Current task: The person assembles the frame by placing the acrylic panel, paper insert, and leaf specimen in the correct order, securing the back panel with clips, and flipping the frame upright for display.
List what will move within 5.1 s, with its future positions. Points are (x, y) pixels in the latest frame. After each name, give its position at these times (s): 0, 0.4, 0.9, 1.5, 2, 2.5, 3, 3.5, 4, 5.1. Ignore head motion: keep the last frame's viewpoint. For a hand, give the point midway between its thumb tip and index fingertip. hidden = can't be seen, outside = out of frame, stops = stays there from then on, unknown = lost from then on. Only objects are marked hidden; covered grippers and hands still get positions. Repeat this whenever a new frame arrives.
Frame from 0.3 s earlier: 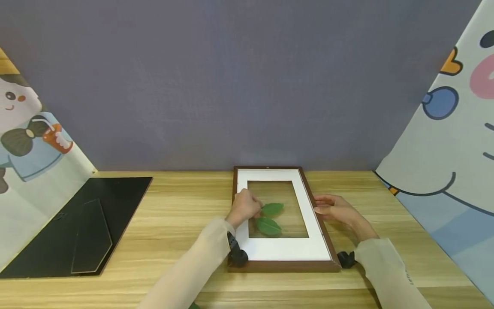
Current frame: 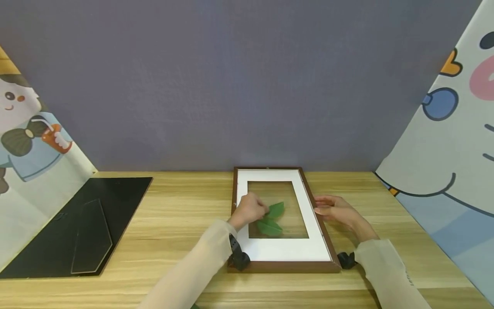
green leaf with stem: hidden hidden (186, 308) (186, 308) (186, 308) (186, 308) (186, 308) (186, 308) (187, 308) (219, 278)
left hand: (270, 213) (270, 212) (257, 210) (231, 220) (211, 230) (181, 250) (168, 274) (164, 296) (171, 308) (207, 272)

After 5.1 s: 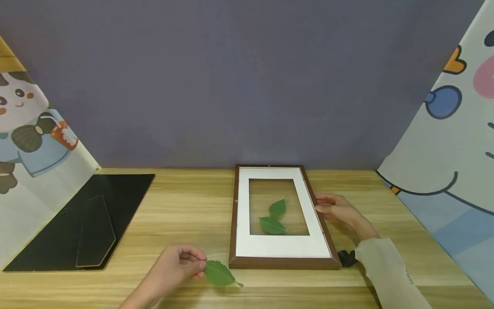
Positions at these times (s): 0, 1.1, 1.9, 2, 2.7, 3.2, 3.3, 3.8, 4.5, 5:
green leaf with stem: (219, 274) (255, 218) (258, 209) (258, 209) (263, 198) (261, 192) (261, 192) (262, 186) stops
left hand: (208, 268) (246, 212) (249, 204) (250, 203) (253, 194) (253, 190) (253, 190) (254, 185) (256, 190) (258, 191)

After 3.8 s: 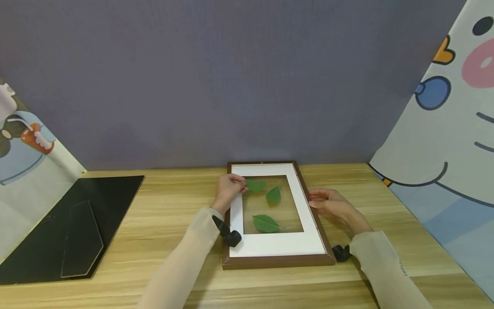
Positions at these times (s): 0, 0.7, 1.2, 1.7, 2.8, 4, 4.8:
green leaf with stem: (255, 185) (256, 186) (257, 185) (260, 190) (251, 194) stops
brown picture frame with white mat: (272, 210) (272, 210) (272, 210) (272, 210) (272, 210) (272, 210) (255, 216)
left hand: (247, 184) (249, 188) (251, 189) (253, 194) (233, 193) (170, 199) (108, 209)

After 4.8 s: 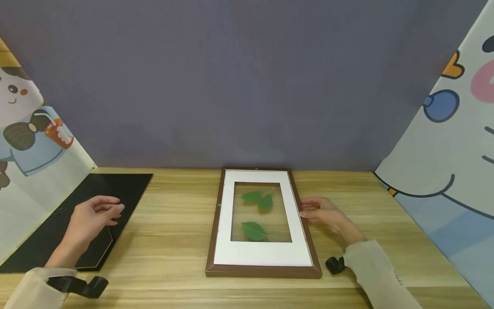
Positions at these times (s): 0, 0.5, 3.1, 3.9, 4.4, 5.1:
black back panel with stand: (86, 220) (86, 220) (103, 219) (136, 219) (147, 219) (157, 219)
left hand: (121, 204) (81, 211) (73, 224) (103, 219) (116, 218) (122, 213)

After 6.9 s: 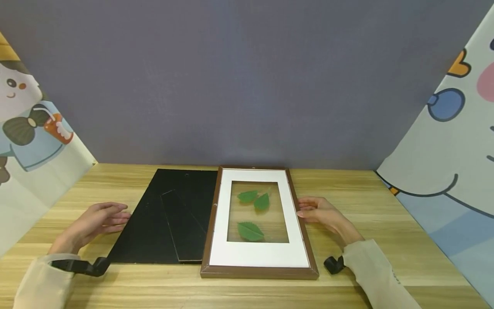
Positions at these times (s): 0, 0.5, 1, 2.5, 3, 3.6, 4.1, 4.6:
black back panel with stand: (172, 215) (170, 213) (168, 211) hidden (171, 199) (192, 198) (213, 197) (232, 198)
left hand: (124, 210) (121, 205) (111, 200) unknown

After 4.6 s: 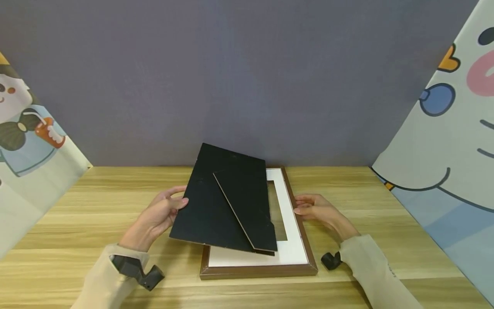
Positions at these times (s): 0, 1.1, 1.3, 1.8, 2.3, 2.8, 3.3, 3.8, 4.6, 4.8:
black back panel with stand: (228, 198) (248, 205) (251, 207) (252, 209) (254, 212) stops
left hand: (189, 195) (213, 201) (215, 203) (217, 207) (218, 210) (218, 216) (218, 217) (214, 217) stops

